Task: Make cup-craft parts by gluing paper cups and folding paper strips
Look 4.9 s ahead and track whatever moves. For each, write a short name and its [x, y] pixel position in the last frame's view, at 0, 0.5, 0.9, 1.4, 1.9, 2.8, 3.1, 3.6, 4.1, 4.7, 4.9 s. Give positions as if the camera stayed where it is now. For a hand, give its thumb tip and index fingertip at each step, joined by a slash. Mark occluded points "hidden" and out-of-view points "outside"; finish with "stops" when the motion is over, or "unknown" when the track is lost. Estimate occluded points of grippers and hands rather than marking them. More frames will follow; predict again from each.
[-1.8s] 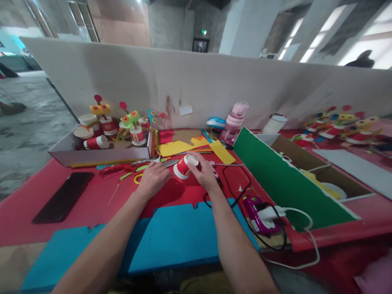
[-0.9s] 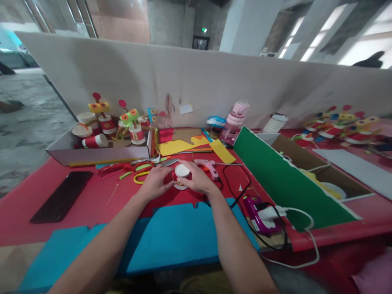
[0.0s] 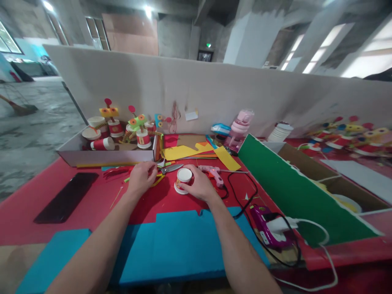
left hand: [156, 168]/[158, 168] [154, 178]/[158, 178] [155, 175]/[159, 173] [167, 175]/[167, 173] [166, 173]/[165, 176] [157, 173]/[163, 172] [161, 176]/[170, 171] [170, 177]/[169, 179] [164, 180]/[161, 185] [181, 188]/[180, 164] [184, 190]/[182, 168]
right hand: [179, 185]/[183, 169] [200, 163]/[195, 160] [196, 165]/[192, 164] [196, 165]/[190, 165] [192, 167]/[188, 166] [181, 184]/[184, 172] [180, 189]/[183, 169] [187, 176]/[189, 164] [186, 178]/[188, 168] [185, 182]/[185, 164] [192, 170]/[191, 160]

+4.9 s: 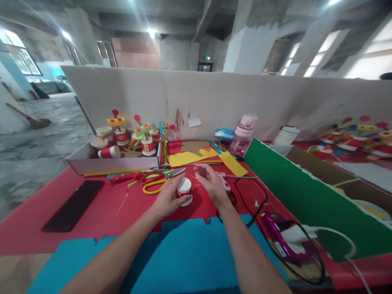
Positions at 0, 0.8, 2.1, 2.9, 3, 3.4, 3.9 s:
red and white paper cup: [184, 191] [121, 185] [196, 162] [190, 158] [195, 163] stops
left hand: [190, 196]/[188, 174] [120, 185]/[119, 176] [194, 166]/[196, 151] [191, 161]/[190, 150] [194, 165]/[194, 154] [184, 160]/[183, 151] [163, 176]/[168, 173]
right hand: [198, 175]/[196, 166] [197, 174]/[195, 170] [220, 167]/[219, 159] [226, 182]/[229, 178] [227, 184]/[229, 179] [216, 168]/[218, 167] [176, 187]/[178, 193]

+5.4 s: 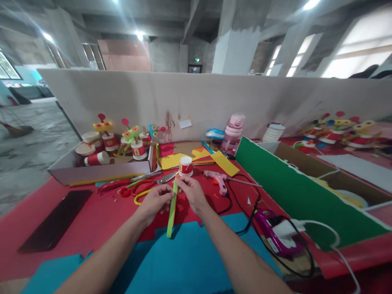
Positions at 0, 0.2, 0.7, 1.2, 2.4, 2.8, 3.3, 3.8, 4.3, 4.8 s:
green paper strip: [173, 208] [170, 210] [163, 200] [157, 196] [157, 196] [158, 197] [149, 189] [148, 190] [153, 193] [152, 195]
orange paper strip: [178, 178] [180, 180] [190, 199] [189, 207] [183, 203] [180, 206] [175, 195] [175, 201] [174, 198] [176, 196]
left hand: [177, 194]/[174, 195] [180, 197]/[175, 195] [170, 187]/[170, 186] [174, 189]/[168, 190] [168, 184]/[165, 185] [170, 183]/[166, 191] [163, 181]/[156, 184] [162, 182]/[156, 185] [170, 183]/[163, 188] [169, 186]/[160, 191]
right hand: [175, 179]/[176, 186] [179, 177]/[180, 181] [185, 173]/[185, 177] [173, 183]/[172, 192] [171, 187]/[173, 191] [169, 191]/[170, 193] [169, 192]/[170, 199] [173, 184]/[168, 192] [170, 190]/[170, 194] [172, 188]/[172, 192]

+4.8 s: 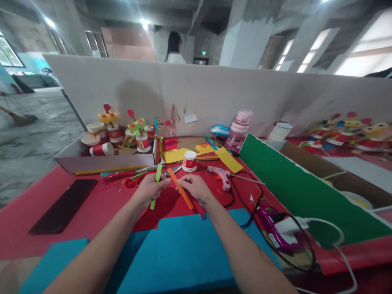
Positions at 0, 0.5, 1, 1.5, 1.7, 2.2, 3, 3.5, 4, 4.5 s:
green paper strip: [156, 186] [154, 185] [139, 176] [156, 185] [155, 183] [154, 183] [156, 185] [162, 192] [165, 199] [175, 192]
orange paper strip: [181, 189] [179, 196] [166, 177] [182, 195] [177, 191] [177, 191] [182, 196] [188, 187] [180, 178] [187, 174]
left hand: [173, 179]/[165, 184] [171, 175]/[165, 180] [152, 166]/[146, 169] [173, 175]/[166, 180] [171, 173]/[163, 180] [169, 173]/[161, 180] [174, 178]/[166, 182] [167, 173]/[173, 178] [176, 180]/[176, 187] [179, 183]/[181, 196]
right hand: [177, 180]/[176, 184] [172, 184]/[171, 188] [175, 184]/[175, 191] [172, 184]/[172, 191] [172, 186]/[172, 192] [173, 183]/[171, 189] [171, 187]/[171, 192] [180, 174]/[179, 181] [180, 174]/[180, 179] [185, 170]/[186, 176]

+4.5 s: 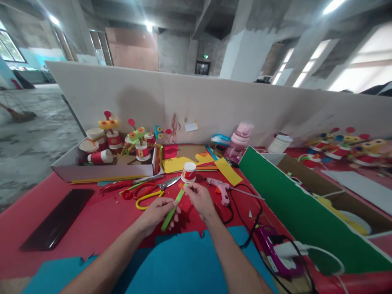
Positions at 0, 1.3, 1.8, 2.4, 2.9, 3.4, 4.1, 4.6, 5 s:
pink hot glue gun: [220, 187] [220, 187] [220, 187] [219, 185] [203, 175] [193, 185] [191, 186] stops
green paper strip: [173, 208] [162, 224] [158, 218] [161, 221] [159, 218] [158, 216] stops
orange paper strip: [186, 189] [174, 196] [178, 198] [189, 214] stops
left hand: [178, 200]/[179, 213] [175, 200]/[174, 204] [171, 195]/[169, 198] [175, 199]/[173, 203] [172, 195]/[168, 195] [168, 192]/[163, 193] stops
right hand: [184, 186]/[185, 191] [175, 197]/[176, 199] [177, 197]/[177, 201] [222, 194]/[225, 189] [207, 178]/[203, 185] [191, 190]/[192, 194] [190, 193]/[189, 194] [189, 195]/[190, 198] [188, 196]/[189, 197]

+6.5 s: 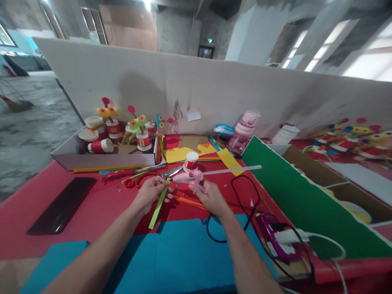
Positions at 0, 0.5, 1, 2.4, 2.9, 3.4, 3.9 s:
pink hot glue gun: [191, 178] [191, 179] [191, 178] hidden [220, 175] stops
orange paper strip: [191, 203] [191, 203] [191, 203] [191, 203] [191, 203] [181, 200] [182, 181]

